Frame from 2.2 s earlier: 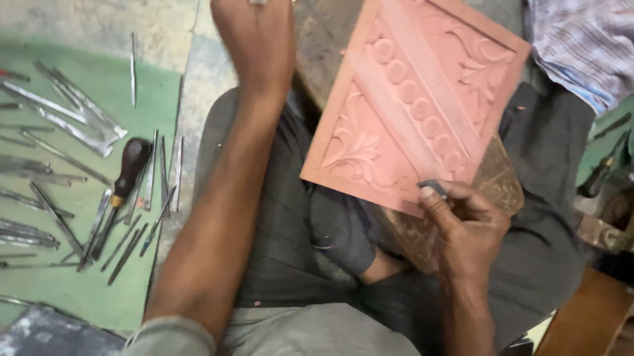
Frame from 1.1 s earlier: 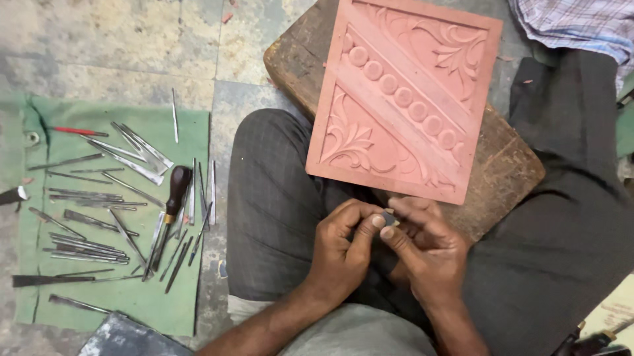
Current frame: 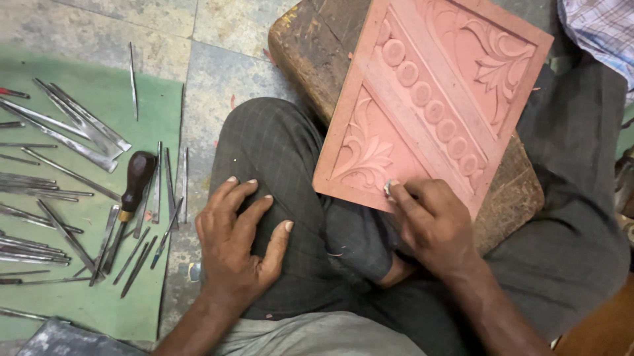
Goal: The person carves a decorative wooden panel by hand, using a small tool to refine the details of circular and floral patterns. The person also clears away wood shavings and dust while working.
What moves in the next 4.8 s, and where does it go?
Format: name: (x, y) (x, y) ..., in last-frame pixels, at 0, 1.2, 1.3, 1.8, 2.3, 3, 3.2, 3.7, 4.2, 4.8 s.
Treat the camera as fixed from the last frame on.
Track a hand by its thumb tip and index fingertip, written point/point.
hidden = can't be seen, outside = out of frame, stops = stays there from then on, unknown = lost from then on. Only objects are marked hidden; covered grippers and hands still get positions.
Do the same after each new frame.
small folded piece of sandpaper: (389, 189) (389, 188) (381, 182) (388, 186) (378, 177) (384, 179) (375, 173) (360, 173) (364, 175) (350, 178)
right hand: (397, 203)/(392, 184) (395, 203)/(389, 180) (394, 205)/(388, 178) (393, 197)/(389, 179) (393, 197)/(386, 177) (392, 192)/(384, 172) (390, 190)/(381, 171) (385, 188)/(369, 169) (383, 188)/(368, 169) (379, 191)/(360, 173)

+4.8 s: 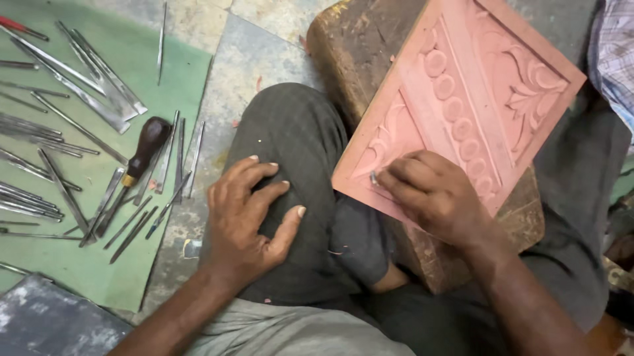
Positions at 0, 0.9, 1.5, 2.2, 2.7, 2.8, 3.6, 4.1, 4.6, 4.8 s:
small folded piece of sandpaper: (374, 179) (382, 177) (389, 182) (405, 201) (403, 197) (404, 198) (404, 195) (399, 191) (403, 200) (400, 190)
right hand: (400, 198)/(387, 176) (402, 197)/(391, 176) (413, 201)/(399, 180) (417, 216)/(410, 196) (410, 217)/(409, 190) (413, 220)/(408, 191) (414, 219)/(409, 190) (412, 219)/(408, 192) (415, 217)/(407, 193) (415, 211)/(407, 190)

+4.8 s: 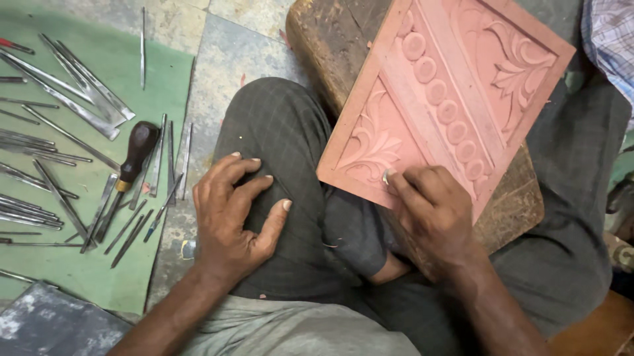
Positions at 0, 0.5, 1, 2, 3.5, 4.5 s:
small folded piece of sandpaper: (386, 178) (389, 183) (384, 175) (386, 176) (392, 186) (402, 199)
right hand: (402, 197)/(392, 177) (402, 200)/(391, 177) (399, 196)/(391, 172) (404, 200)/(394, 172) (408, 209)/(397, 180) (413, 216)/(402, 192)

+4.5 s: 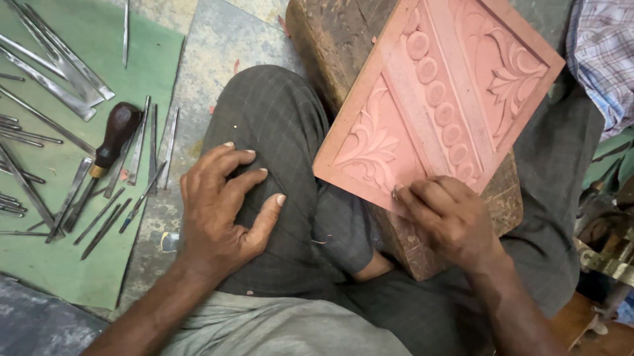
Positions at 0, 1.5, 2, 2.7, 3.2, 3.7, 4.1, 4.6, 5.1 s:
small folded piece of sandpaper: (395, 193) (434, 164) (405, 177) (401, 176) (391, 167) (395, 170) stops
right hand: (404, 210)/(396, 186) (444, 170)/(437, 158) (410, 179)/(405, 173) (411, 180)/(409, 169) (398, 173)/(403, 169) (403, 177)/(404, 170) stops

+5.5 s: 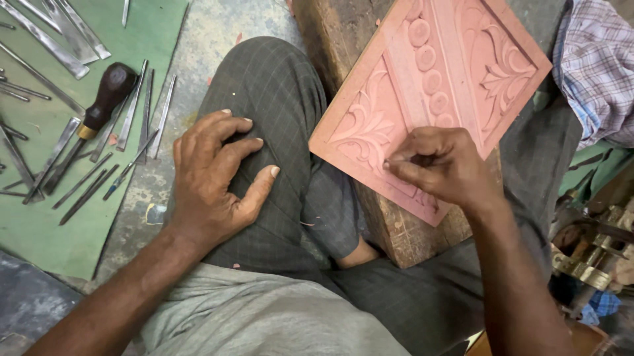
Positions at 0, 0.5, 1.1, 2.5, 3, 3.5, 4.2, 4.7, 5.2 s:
small folded piece of sandpaper: (386, 163) (391, 167) (392, 165) (404, 156) (377, 156) (363, 153) (346, 144) (396, 154) (433, 161)
left hand: (273, 173)/(258, 147) (271, 171)/(256, 144) (272, 172)/(258, 145) (275, 171)/(260, 143) (274, 168)/(259, 142) (275, 169)/(260, 142) (278, 168)/(265, 140) (274, 166)/(260, 136) (273, 163)/(261, 133)
right hand: (395, 167)/(394, 165) (398, 172)/(397, 166) (398, 173)/(397, 164) (409, 160)/(412, 158) (381, 157)/(385, 159) (372, 156)/(377, 156) (361, 145)/(361, 140) (402, 159)/(404, 157) (438, 168)/(445, 168)

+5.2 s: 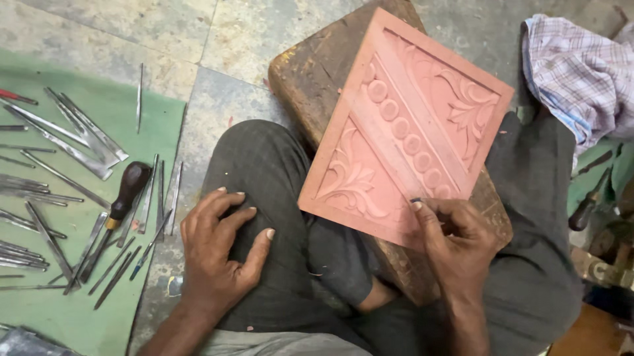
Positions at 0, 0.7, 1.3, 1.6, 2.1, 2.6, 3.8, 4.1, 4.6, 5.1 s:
small folded piece of sandpaper: (416, 201) (478, 223) (500, 190) (503, 194) (504, 191) (499, 196) (486, 162) (471, 151) (448, 166) (432, 179)
pink carved wooden panel: (407, 135) (407, 135) (407, 135) (407, 135) (407, 135) (407, 135) (431, 104) (437, 94) stops
worn brown wooden block: (391, 148) (391, 148) (391, 148) (391, 148) (391, 148) (391, 148) (415, 128) (416, 108) stops
left hand: (267, 234)/(251, 213) (273, 223)/(256, 204) (319, 219)/(282, 149) (321, 216)/(288, 147) (313, 213)/(276, 146) (310, 213)/(274, 148) outside outside outside outside
right hand: (423, 207)/(429, 206) (482, 224)/(487, 225) (504, 195)/(502, 197) (505, 197)/(502, 198) (510, 193)/(505, 196) (502, 196)/(504, 202) (489, 168)/(499, 159) (476, 161)/(485, 153) (453, 173)/(459, 168) (434, 185)/(446, 182)

